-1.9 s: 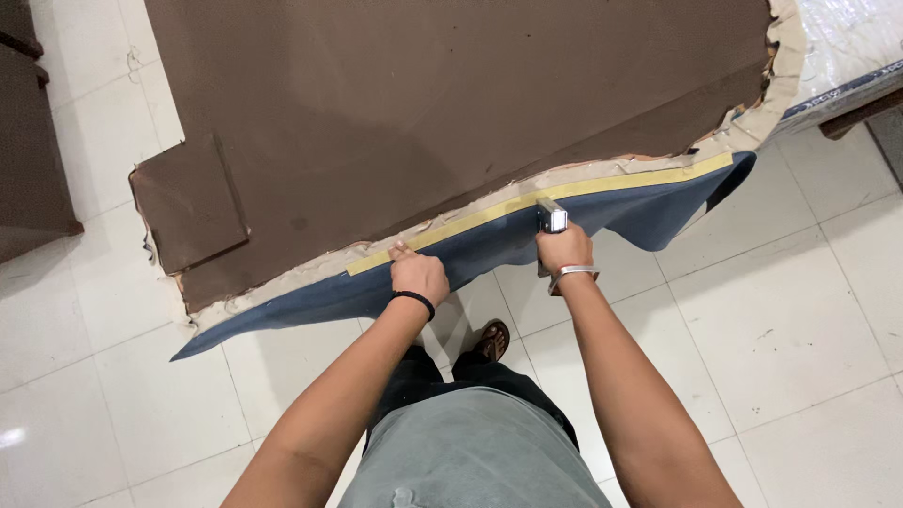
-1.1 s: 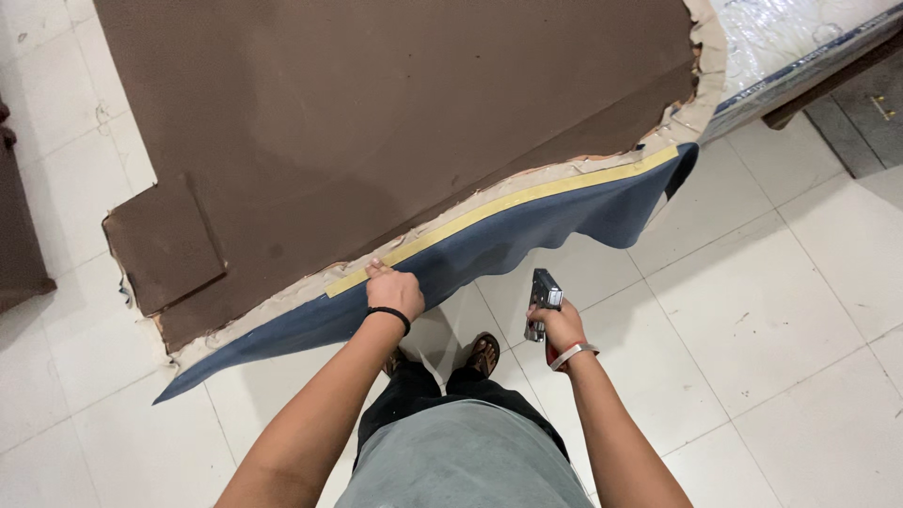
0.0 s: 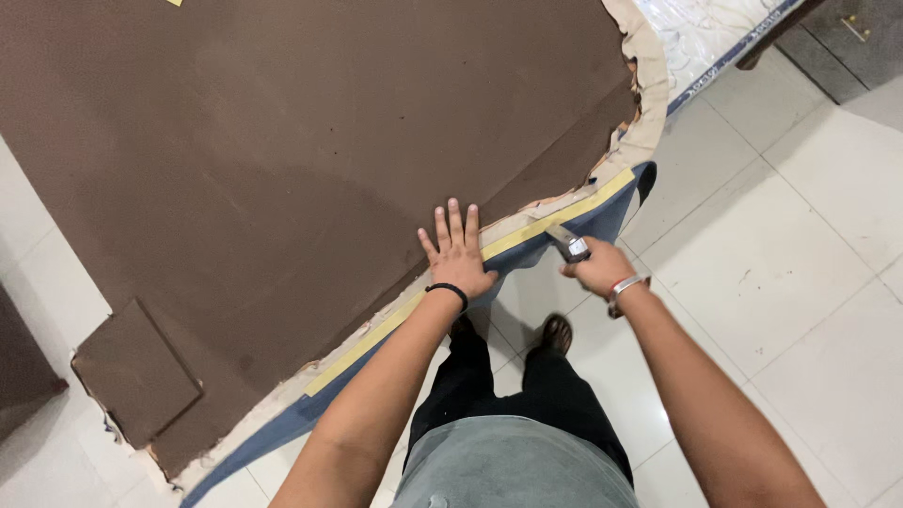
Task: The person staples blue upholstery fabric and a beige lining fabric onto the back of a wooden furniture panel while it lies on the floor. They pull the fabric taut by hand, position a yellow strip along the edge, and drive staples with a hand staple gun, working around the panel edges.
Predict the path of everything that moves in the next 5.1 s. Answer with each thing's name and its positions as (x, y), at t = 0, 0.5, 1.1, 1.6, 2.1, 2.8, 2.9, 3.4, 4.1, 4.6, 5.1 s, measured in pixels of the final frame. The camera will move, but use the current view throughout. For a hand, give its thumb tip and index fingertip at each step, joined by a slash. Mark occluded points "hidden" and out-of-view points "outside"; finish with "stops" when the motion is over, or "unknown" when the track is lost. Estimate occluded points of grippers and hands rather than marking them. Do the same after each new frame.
metal staple gun with red handle: (569, 244) (578, 250) (576, 229) (610, 215) (620, 221) (627, 219) (634, 244) (595, 261) (441, 384) (284, 491) (118, 490)
left hand: (493, 279)/(468, 208) (509, 266)/(455, 200) (504, 263)/(457, 199) (505, 263)/(455, 200) (505, 263)/(457, 200) (505, 263)/(457, 199) (506, 263)/(458, 198) (468, 307)/(431, 282) (342, 493)/(333, 480) outside outside
right hand: (562, 269)/(572, 255) (585, 274)/(585, 252) (584, 251)/(588, 245) (618, 242)/(621, 228) (625, 249)/(623, 234) (629, 250)/(632, 233) (634, 268)/(630, 256) (595, 283)/(583, 271) (438, 402)/(442, 392) (282, 505)/(292, 494) (104, 498)/(113, 497)

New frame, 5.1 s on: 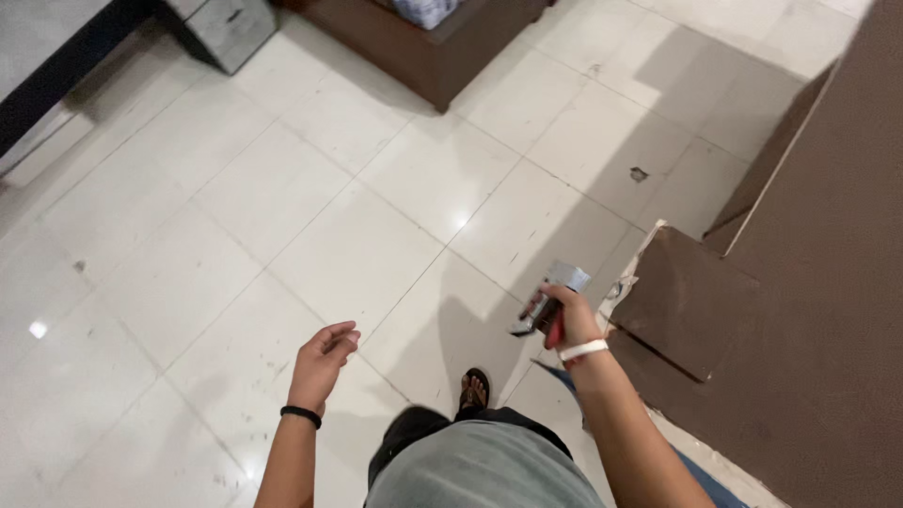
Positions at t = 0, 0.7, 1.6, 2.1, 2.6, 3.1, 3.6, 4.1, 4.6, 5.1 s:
metal staple gun with red handle: (555, 298) (602, 194) (790, 210) (886, 180) (810, 156) (687, 172) (514, 186) (460, 320) outside outside
yellow tack strip: hidden hidden outside outside outside (856, 165) (713, 225) (673, 404) (605, 245) (532, 327)
left hand: (352, 339)/(354, 329) (411, 154)/(415, 158) (719, 116)/(719, 126) outside outside (815, 191)/(815, 215) (678, 252)/(686, 283) (640, 397)/(648, 407) (678, 459)/(698, 463) (673, 456)/(698, 458)
right hand: (546, 288)/(541, 291) (602, 183)/(596, 188) (772, 202)/(791, 207) (880, 160)/(887, 184) (816, 141)/(811, 163) (695, 147)/(687, 174) (529, 175)/(521, 198) (471, 299)/(467, 317) (508, 481)/(516, 493) outside

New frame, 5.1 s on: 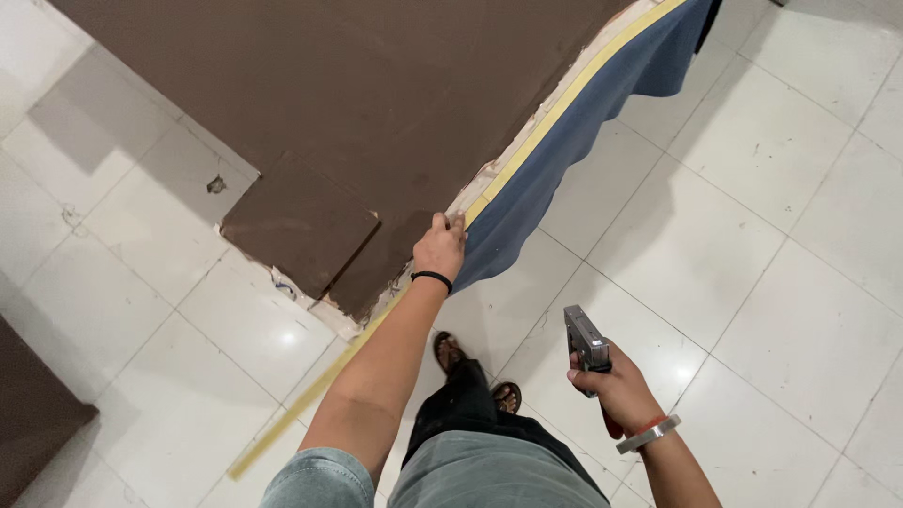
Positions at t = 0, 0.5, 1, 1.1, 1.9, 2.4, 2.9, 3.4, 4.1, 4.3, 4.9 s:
metal staple gun with red handle: (587, 346) (538, 271) (503, 226) (504, 227) (505, 238) (501, 234) (488, 254) (481, 256) (469, 275) (461, 280) (453, 296)
yellow tack strip: (332, 374) (349, 355) (377, 326) (385, 324) (378, 328) (380, 329) (378, 330) (371, 348) (378, 342) (379, 343) (368, 361)
left hand: (462, 234)/(463, 213) (461, 239)/(466, 219) (467, 248)/(465, 231) (474, 240)/(466, 220) (452, 257)/(443, 240) (456, 265)/(446, 245) (459, 260)/(449, 241) (437, 283)/(428, 268) (441, 281)/(433, 265) (442, 282)/(433, 265) (425, 303)/(416, 288)
right hand: (573, 373)/(576, 358) (529, 299)/(537, 290) (505, 247)/(514, 240) (507, 243)/(515, 235) (516, 263)/(516, 248) (510, 250)/(508, 242) (500, 275)/(500, 260) (488, 285)/(488, 264) (477, 298)/(479, 284) (471, 301)/(474, 288) (465, 315)/(466, 299)

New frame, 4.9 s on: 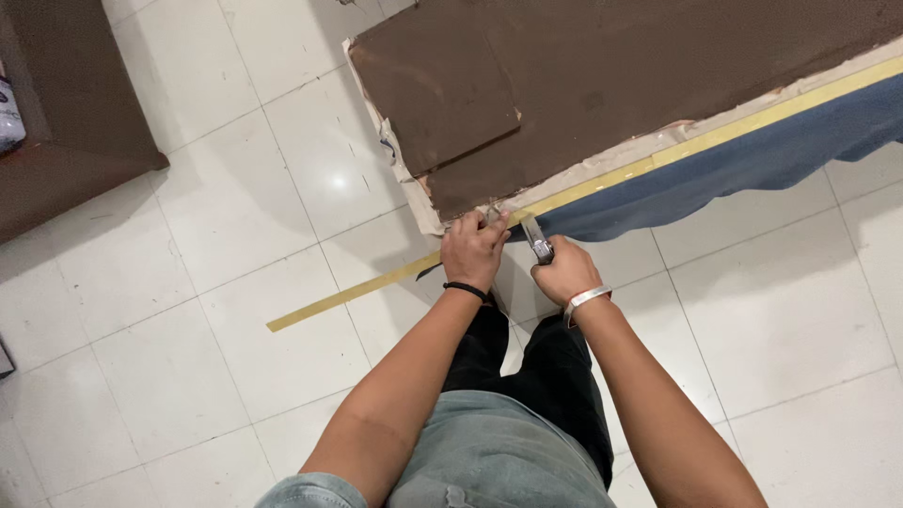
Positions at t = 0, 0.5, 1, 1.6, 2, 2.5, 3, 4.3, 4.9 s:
metal staple gun with red handle: (538, 241) (533, 249) (516, 248) (503, 250) (493, 261) (485, 275) (473, 268) (498, 255) (483, 285)
yellow tack strip: (430, 262) (408, 272) (409, 275) (380, 289) (382, 283) (383, 277) (383, 278) (382, 278) (354, 309)
left hand: (508, 235)/(508, 215) (475, 245)/(475, 231) (477, 244)/(480, 228) (448, 257)/(450, 242) (456, 256)/(456, 245) (453, 257)/(434, 241) (453, 254)/(437, 246) (451, 255)/(432, 246) (435, 252)/(424, 260)
right hand: (540, 267)/(548, 251) (536, 278)/(543, 258) (518, 271)/(519, 259) (503, 270)/(507, 260) (494, 287)/(502, 278) (488, 306)/(496, 280) (474, 288)/(484, 283) (493, 271)/(500, 264) (475, 316)/(487, 300)

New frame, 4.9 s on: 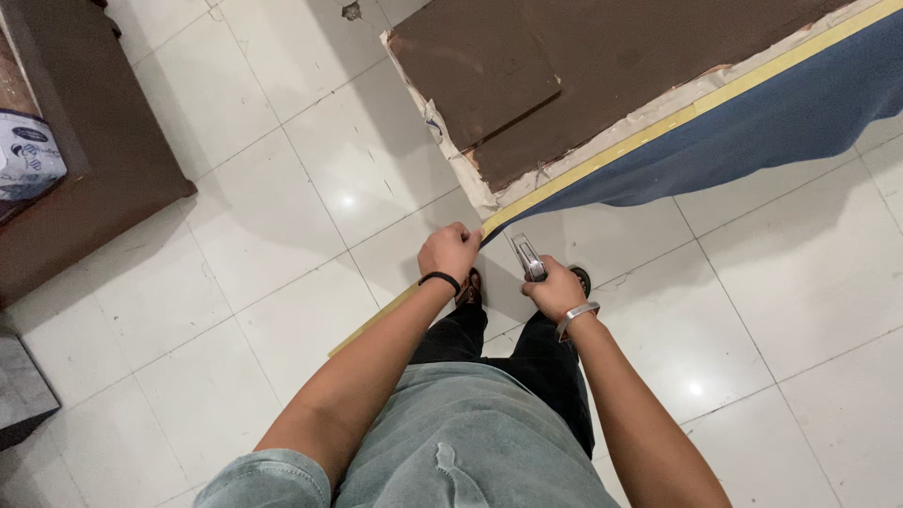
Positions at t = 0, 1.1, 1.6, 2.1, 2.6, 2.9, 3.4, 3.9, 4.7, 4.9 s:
metal staple gun with red handle: (529, 260) (519, 233) (540, 287) (540, 264) (552, 244) (612, 228) (638, 169) (674, 168) (678, 209) (696, 184)
yellow tack strip: (404, 298) (407, 282) (420, 284) (383, 257) (314, 225) (438, 64) outside stops
left hand: (480, 231)/(467, 242) (485, 229)/(474, 238) (519, 228)/(505, 238) (466, 227)/(456, 232) (391, 194)/(388, 193) (497, 116)/(532, 115) (566, 144)/(576, 89) (563, 144)/(572, 92) stops
right hand: (525, 290)/(533, 275) (541, 245)/(544, 237) (545, 319)/(551, 300) (543, 292)/(548, 270) (540, 269)/(542, 254) (592, 252)/(601, 242) (631, 185)/(637, 184) (669, 201)/(675, 191) (681, 197)/(673, 202) (697, 204)/(702, 179)

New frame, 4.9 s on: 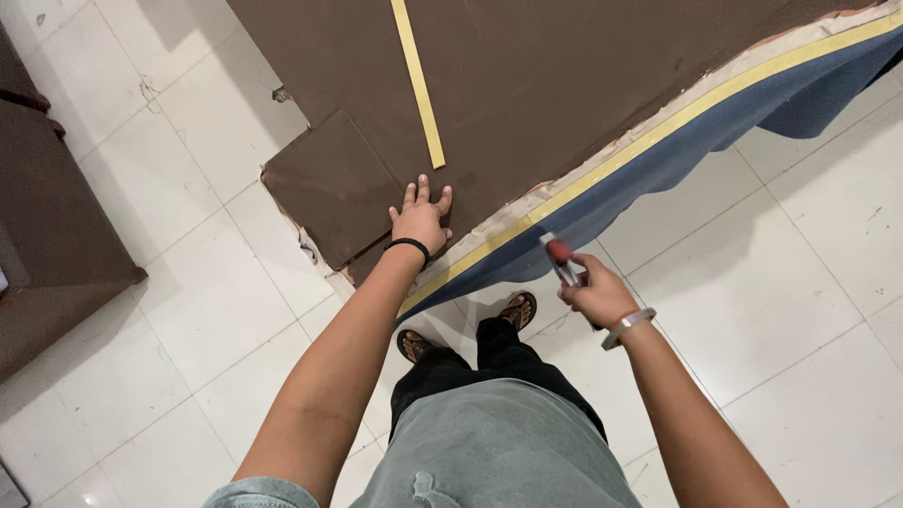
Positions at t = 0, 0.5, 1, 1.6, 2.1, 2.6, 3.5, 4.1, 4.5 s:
metal staple gun with red handle: (564, 267) (548, 211) (547, 207) (574, 257) (571, 276) (567, 242) (792, 214) (896, 188) outside
yellow tack strip: (418, 79) (418, 79) (418, 79) (418, 79) (418, 79) (417, 70) outside stops
left hand: (447, 237)/(450, 189) (451, 238)/(453, 188) (450, 238)/(452, 185) (450, 240)/(451, 189) (448, 238)/(447, 191) (450, 169)/(442, 138) (559, 129)/(567, 119) (669, 98)/(670, 91) (776, 15)/(777, 10)
right hand: (563, 289)/(573, 259) (560, 233)/(567, 226) (559, 226)/(564, 215) (576, 276)/(580, 270) (565, 279)/(564, 275) (562, 254)/(569, 241) (854, 204)/(788, 196) outside/(885, 172) outside

